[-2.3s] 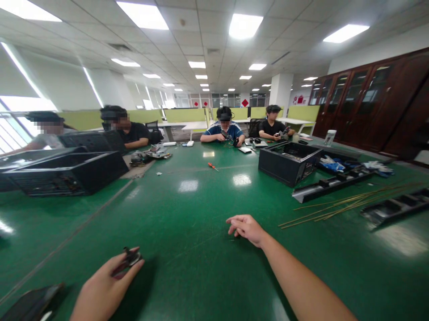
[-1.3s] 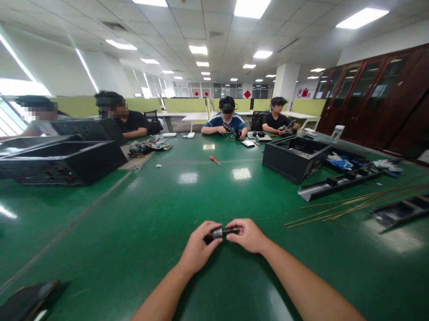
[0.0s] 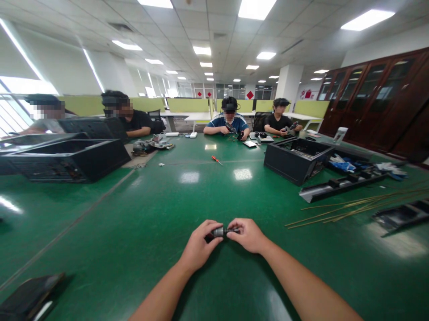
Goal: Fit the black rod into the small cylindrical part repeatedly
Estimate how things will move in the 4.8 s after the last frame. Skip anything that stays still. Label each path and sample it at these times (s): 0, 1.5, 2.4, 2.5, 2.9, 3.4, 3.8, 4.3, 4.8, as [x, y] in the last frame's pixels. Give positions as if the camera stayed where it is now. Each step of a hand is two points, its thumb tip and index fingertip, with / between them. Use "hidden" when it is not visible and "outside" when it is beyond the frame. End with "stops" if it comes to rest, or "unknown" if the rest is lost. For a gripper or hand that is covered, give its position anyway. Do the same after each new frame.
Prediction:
right hand: [228, 235]/[226, 231] [228, 235]/[226, 231] [229, 233]/[227, 230] [229, 233]/[227, 230] [230, 232]/[228, 229] [231, 231]/[230, 228] [232, 230]/[230, 227] [233, 230]/[232, 227] [234, 228]/[233, 226]

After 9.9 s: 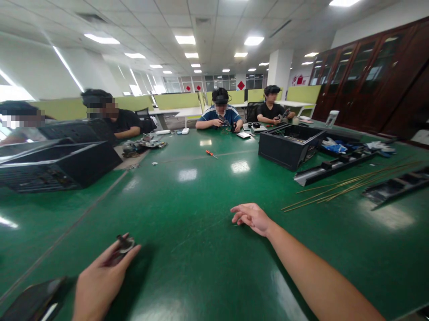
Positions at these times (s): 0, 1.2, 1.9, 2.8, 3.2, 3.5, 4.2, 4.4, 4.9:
right hand: [237, 206]/[231, 212] [221, 234]/[218, 232] [222, 232]/[220, 231] [223, 231]/[221, 229] [223, 230]/[222, 228] [224, 229]/[223, 227] [226, 227]/[225, 226] stops

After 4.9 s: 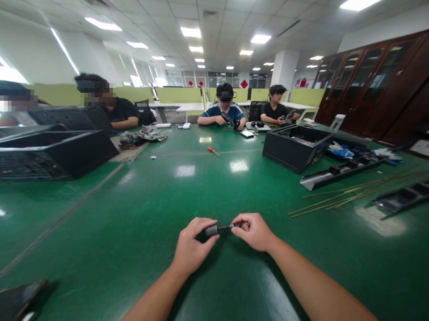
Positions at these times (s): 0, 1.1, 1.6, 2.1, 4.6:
small metal cylinder with black rod: [212, 231] [182, 212] [148, 233] [88, 270] hidden
small black metal fitting: [236, 225] [243, 215] [240, 217] [237, 220] hidden
left hand: [217, 235]/[218, 223] [188, 211]/[181, 205] unknown
right hand: [233, 230]/[232, 229] [238, 219]/[238, 219] [235, 222]/[234, 221] [231, 225]/[229, 226] [235, 216]/[228, 222]

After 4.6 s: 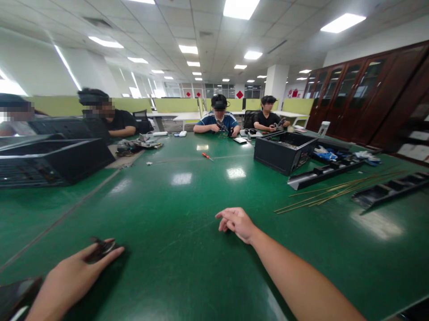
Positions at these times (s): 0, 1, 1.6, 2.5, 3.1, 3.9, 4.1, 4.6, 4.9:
right hand: [221, 212]/[216, 220] [214, 234]/[211, 219] [213, 229]/[211, 225] [213, 229]/[212, 226] [214, 227]/[213, 225] stops

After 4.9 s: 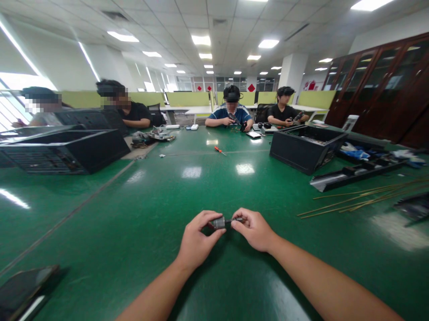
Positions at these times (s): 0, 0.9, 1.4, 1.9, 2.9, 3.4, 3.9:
small metal cylinder with black rod: [219, 223] [216, 220] [216, 220] [215, 220] [193, 209] [105, 237] [99, 245]
left hand: [223, 228]/[223, 217] [221, 227]/[221, 215] [221, 226]/[220, 215] [220, 226]/[219, 215] [199, 210]/[194, 204] [123, 231]/[117, 231] [136, 225]/[113, 208]
right hand: [232, 223]/[232, 224] [233, 222]/[232, 218] [234, 221]/[232, 217] [235, 220]/[234, 218] [237, 218]/[238, 217] [235, 219]/[235, 218] [233, 220]/[230, 220]

